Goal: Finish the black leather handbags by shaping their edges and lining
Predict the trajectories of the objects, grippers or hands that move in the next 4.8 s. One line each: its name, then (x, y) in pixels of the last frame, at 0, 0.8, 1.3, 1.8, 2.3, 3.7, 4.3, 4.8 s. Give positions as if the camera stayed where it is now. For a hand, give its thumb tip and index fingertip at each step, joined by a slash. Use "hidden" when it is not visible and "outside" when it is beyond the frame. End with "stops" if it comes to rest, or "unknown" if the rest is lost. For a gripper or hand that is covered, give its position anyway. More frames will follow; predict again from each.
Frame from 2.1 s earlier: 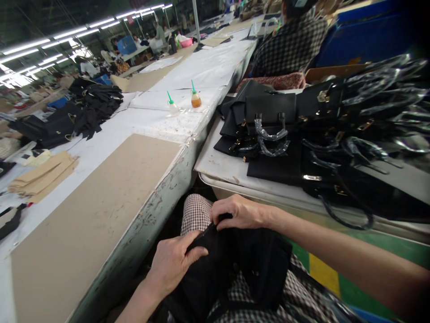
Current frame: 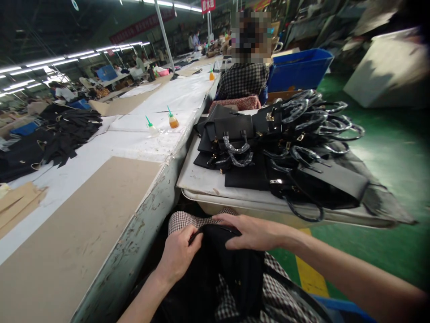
black leather handbag: (215, 265) (170, 294) (186, 275) (200, 269) (197, 264) (194, 266) (193, 271) (193, 276)
left hand: (201, 233)/(198, 243) (169, 249)/(178, 243) (171, 249)/(179, 249) (190, 236)/(195, 238) (188, 237)/(192, 241) (170, 247)/(176, 233) (171, 237)/(170, 247) (165, 257)/(174, 253)
right hand: (230, 249)/(211, 223) (210, 271)/(202, 270) (218, 245)/(214, 249) (200, 244)/(205, 240) (215, 231)/(232, 237) (199, 232)/(190, 222) (176, 236)/(183, 238) (190, 239)/(191, 246)

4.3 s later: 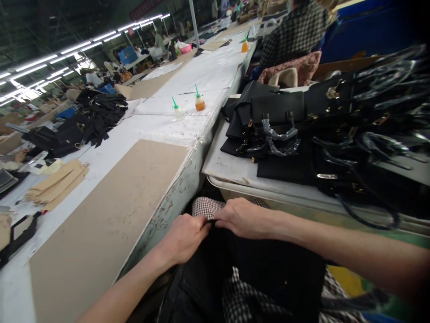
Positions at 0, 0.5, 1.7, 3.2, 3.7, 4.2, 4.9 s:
black leather handbag: (239, 262) (240, 268) (248, 258) (265, 239) (213, 272) (199, 264) (200, 260)
left hand: (212, 224)/(209, 233) (209, 243)/(215, 241) (193, 282)/(188, 263) (224, 284)/(200, 239) (196, 279)/(201, 273) (181, 269)/(184, 275) (179, 248)/(183, 249)
right hand: (217, 224)/(223, 226) (234, 229)/(233, 237) (241, 227)/(235, 228) unknown

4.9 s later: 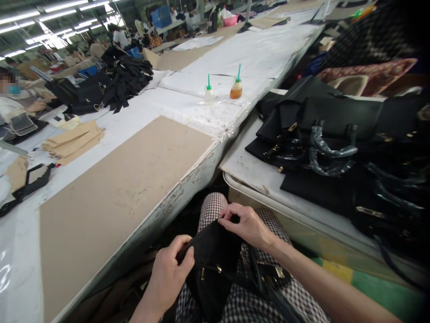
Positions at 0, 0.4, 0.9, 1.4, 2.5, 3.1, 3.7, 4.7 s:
black leather handbag: (215, 267) (218, 267) (225, 270) (223, 284) (272, 305) (263, 308) (264, 309) outside
left hand: (194, 247)/(197, 247) (214, 230)/(208, 242) (219, 236)/(219, 246) (233, 246)/(232, 228) (238, 247)/(256, 251) (250, 274)/(247, 255) (254, 268)/(245, 266) (269, 275)/(266, 273)
right hand: (222, 220)/(228, 224) (225, 223)/(230, 227) (232, 228)/(240, 232) (232, 235)/(241, 228) outside/(323, 281) (316, 301)/(304, 272) (299, 282)/(305, 284) (317, 306)/(312, 314)

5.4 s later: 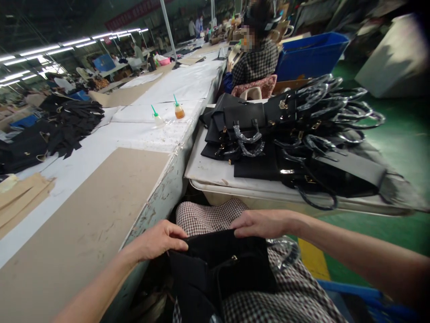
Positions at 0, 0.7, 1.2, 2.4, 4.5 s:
black leather handbag: (216, 267) (220, 272) (224, 282) (194, 272) hidden
left hand: (188, 248)/(189, 251) (190, 251)/(190, 252) (192, 249)/(195, 247) (173, 254)/(168, 260) unknown
right hand: (237, 237)/(237, 248) (253, 240)/(268, 250) (200, 254)/(195, 247) (184, 240)/(184, 240) unknown

